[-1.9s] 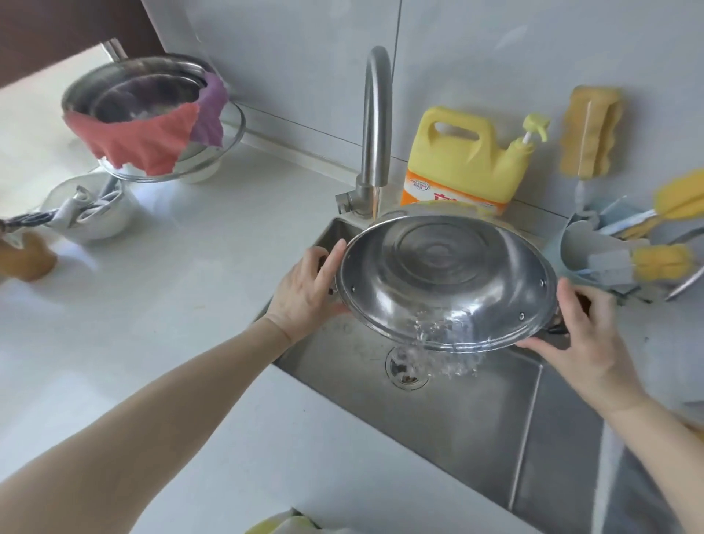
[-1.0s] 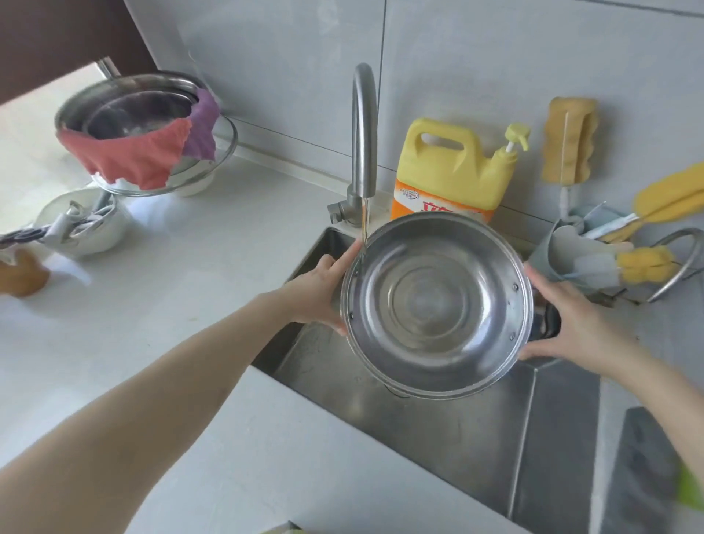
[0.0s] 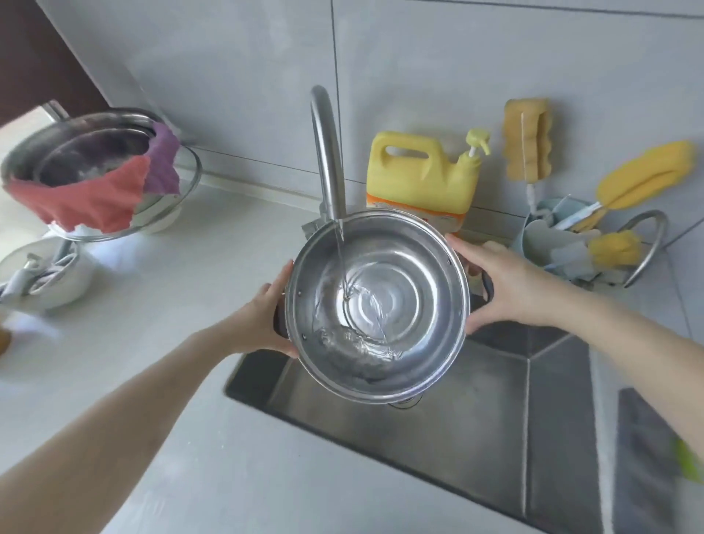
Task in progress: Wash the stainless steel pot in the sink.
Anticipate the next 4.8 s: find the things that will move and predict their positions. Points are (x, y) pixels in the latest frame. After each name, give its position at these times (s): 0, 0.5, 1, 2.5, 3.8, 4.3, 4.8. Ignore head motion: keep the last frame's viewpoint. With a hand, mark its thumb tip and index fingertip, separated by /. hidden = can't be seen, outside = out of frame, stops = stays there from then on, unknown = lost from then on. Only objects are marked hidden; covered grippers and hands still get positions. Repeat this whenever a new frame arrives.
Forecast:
stainless steel pot with black handles: (377, 306) (349, 329) (413, 318) (330, 305) (319, 301) (401, 299) (322, 304)
left hand: (308, 356)/(293, 259) (266, 345)/(289, 245) (328, 354)/(313, 273) (260, 362)/(235, 286) (255, 343)/(223, 284) (314, 338)/(305, 268) (250, 335)/(223, 280)
right hand: (459, 337)/(442, 232) (424, 384)/(432, 291) (495, 374)/(515, 291) (417, 340)/(408, 272) (410, 334)/(399, 270) (482, 356)/(484, 270) (415, 339)/(408, 271)

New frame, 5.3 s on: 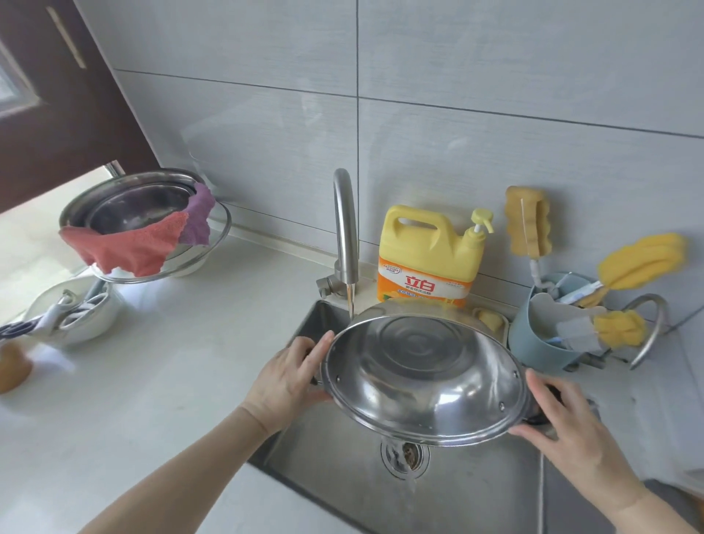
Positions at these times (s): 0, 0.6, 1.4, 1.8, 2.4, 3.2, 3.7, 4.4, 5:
stainless steel pot with black handles: (424, 375) (400, 365) (372, 358) (393, 361) (357, 361) (476, 371) (384, 371) (365, 356) (365, 361)
left hand: (335, 397)/(328, 326) (323, 385)/(309, 319) (294, 396)/(284, 322) (317, 385)/(303, 316) (278, 404)/(269, 323) (371, 380)/(364, 304) (298, 411)/(290, 331) (293, 386)/(278, 314) (293, 385)/(276, 323)
right hand: (516, 421)/(526, 355) (490, 431)/(490, 341) (455, 412)/(454, 329) (479, 423)/(476, 339) (445, 412)/(439, 336) (580, 430)/(598, 361) (471, 431)/(470, 343) (450, 406)/(443, 327) (450, 413)/(445, 332)

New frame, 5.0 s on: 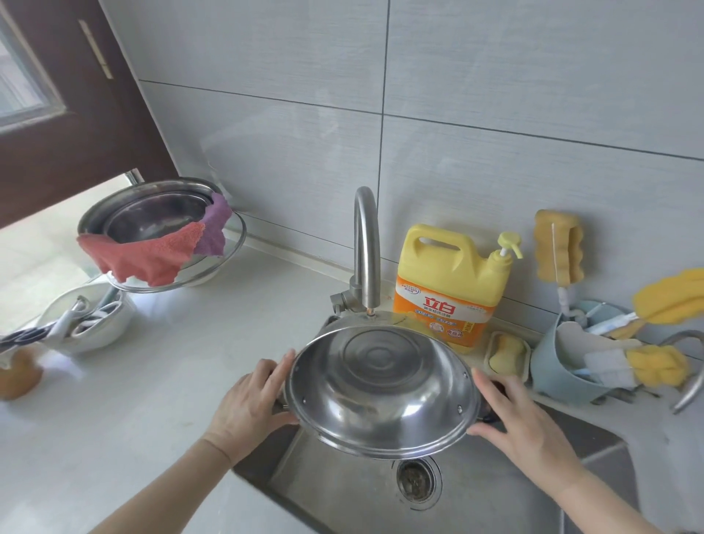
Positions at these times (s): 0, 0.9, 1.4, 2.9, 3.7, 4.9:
stainless steel pot with black handles: (383, 388) (439, 387) (413, 395) (401, 440) (426, 395) (519, 405)
left hand: (307, 410)/(291, 344) (344, 418)/(342, 339) (336, 418)/(332, 327) (298, 425)/(342, 347) (333, 417)/(325, 342) (385, 429)/(384, 334)
right hand: (472, 448)/(469, 361) (534, 472)/(532, 368) (497, 439)/(493, 349) (504, 486)/(471, 391) (531, 469)/(544, 382) (655, 501)/outside

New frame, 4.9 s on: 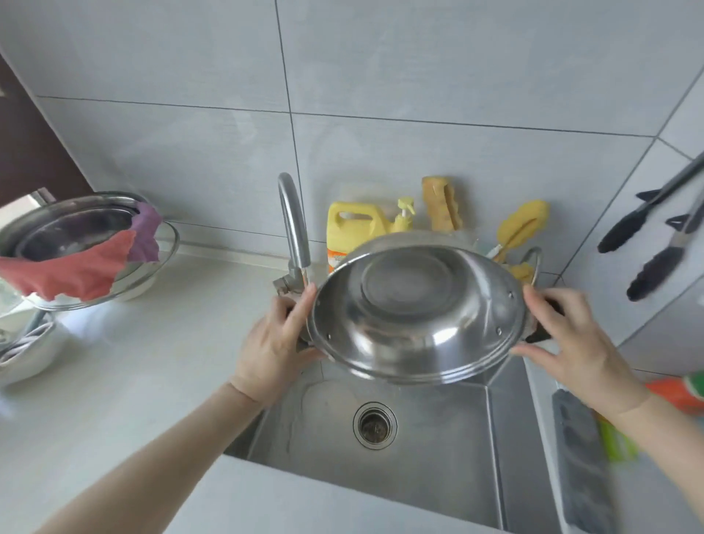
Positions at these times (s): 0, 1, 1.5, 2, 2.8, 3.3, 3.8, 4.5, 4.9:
stainless steel pot with black handles: (418, 308) (398, 433) (402, 433) (399, 437) (396, 433) (397, 428) (405, 358) (485, 7) outside
left hand: (330, 358)/(315, 278) (339, 448)/(353, 381) (305, 381)/(302, 376) (288, 287)/(286, 289) (339, 459)/(342, 388) (338, 456)/(344, 378) (336, 399)/(325, 314) (284, 148)/outside (271, 22)/outside
right hand: (511, 352)/(522, 275) (457, 449)/(447, 391) (460, 453)/(448, 396) (456, 450)/(451, 394) (454, 460)/(445, 394) (451, 464)/(450, 388) (474, 410)/(484, 328) (605, 143)/outside unknown

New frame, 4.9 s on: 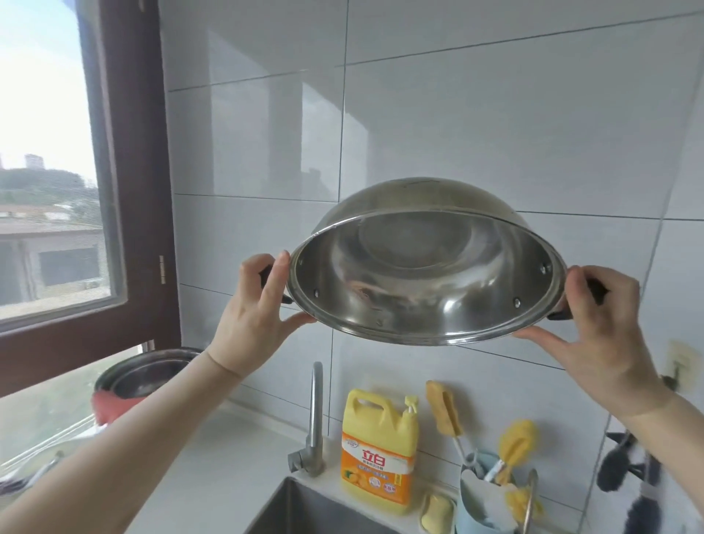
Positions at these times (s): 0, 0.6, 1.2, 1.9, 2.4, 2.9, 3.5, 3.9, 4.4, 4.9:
stainless steel pot with black handles: (426, 264) (409, 301) (402, 477) outside hidden hidden hidden hidden hidden hidden
left hand: (316, 314)/(289, 247) (310, 352)/(294, 259) (300, 481)/(334, 396) (365, 502)/(412, 427) outside unknown
right hand: (522, 329)/(563, 252) (500, 371)/(519, 272) (509, 526)/(479, 429) outside/(592, 529) unknown

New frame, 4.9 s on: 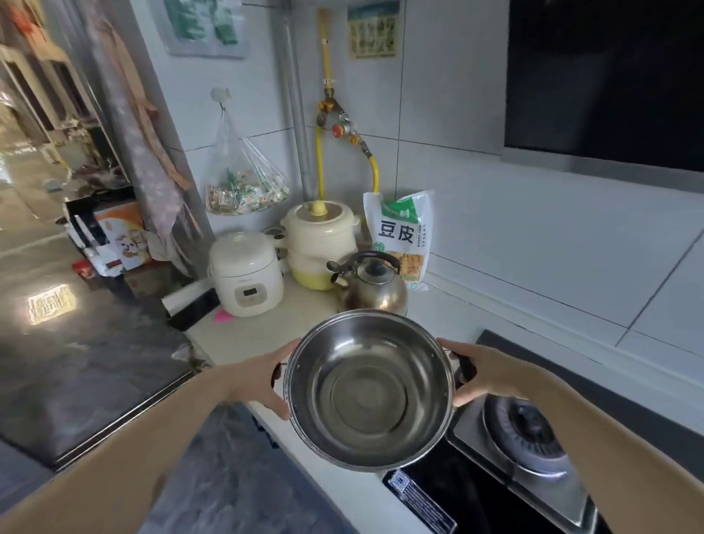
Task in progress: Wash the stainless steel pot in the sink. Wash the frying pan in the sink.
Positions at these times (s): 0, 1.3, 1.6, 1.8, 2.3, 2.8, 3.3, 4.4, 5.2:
left hand: (289, 420)/(308, 335) (303, 390)/(304, 346) (286, 324)/(248, 301) (286, 301)/(244, 273) (433, 348)/(385, 285) outside unknown
right hand: (451, 406)/(432, 340) (438, 398)/(442, 354) (529, 363)/(586, 338) (596, 371)/(685, 359) unknown

